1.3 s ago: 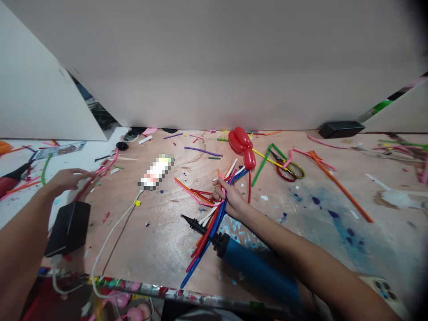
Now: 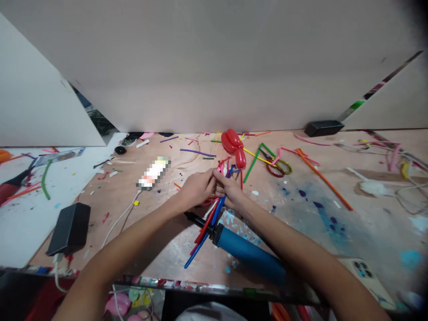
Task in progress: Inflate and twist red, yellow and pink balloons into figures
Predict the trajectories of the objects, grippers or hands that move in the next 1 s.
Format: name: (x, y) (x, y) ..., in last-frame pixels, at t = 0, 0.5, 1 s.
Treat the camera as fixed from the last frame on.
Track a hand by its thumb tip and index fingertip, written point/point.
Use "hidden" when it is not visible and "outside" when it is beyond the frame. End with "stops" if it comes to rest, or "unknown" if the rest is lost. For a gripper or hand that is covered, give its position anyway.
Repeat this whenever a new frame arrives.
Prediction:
bunch of uninflated multicolored balloons: (216, 205) (218, 192) (215, 147)
left hand: (217, 177)/(217, 181) (213, 172)/(216, 166) (229, 149)/(223, 155)
right hand: (214, 171)/(221, 180) (221, 151)/(222, 163) (198, 114)/(212, 129)

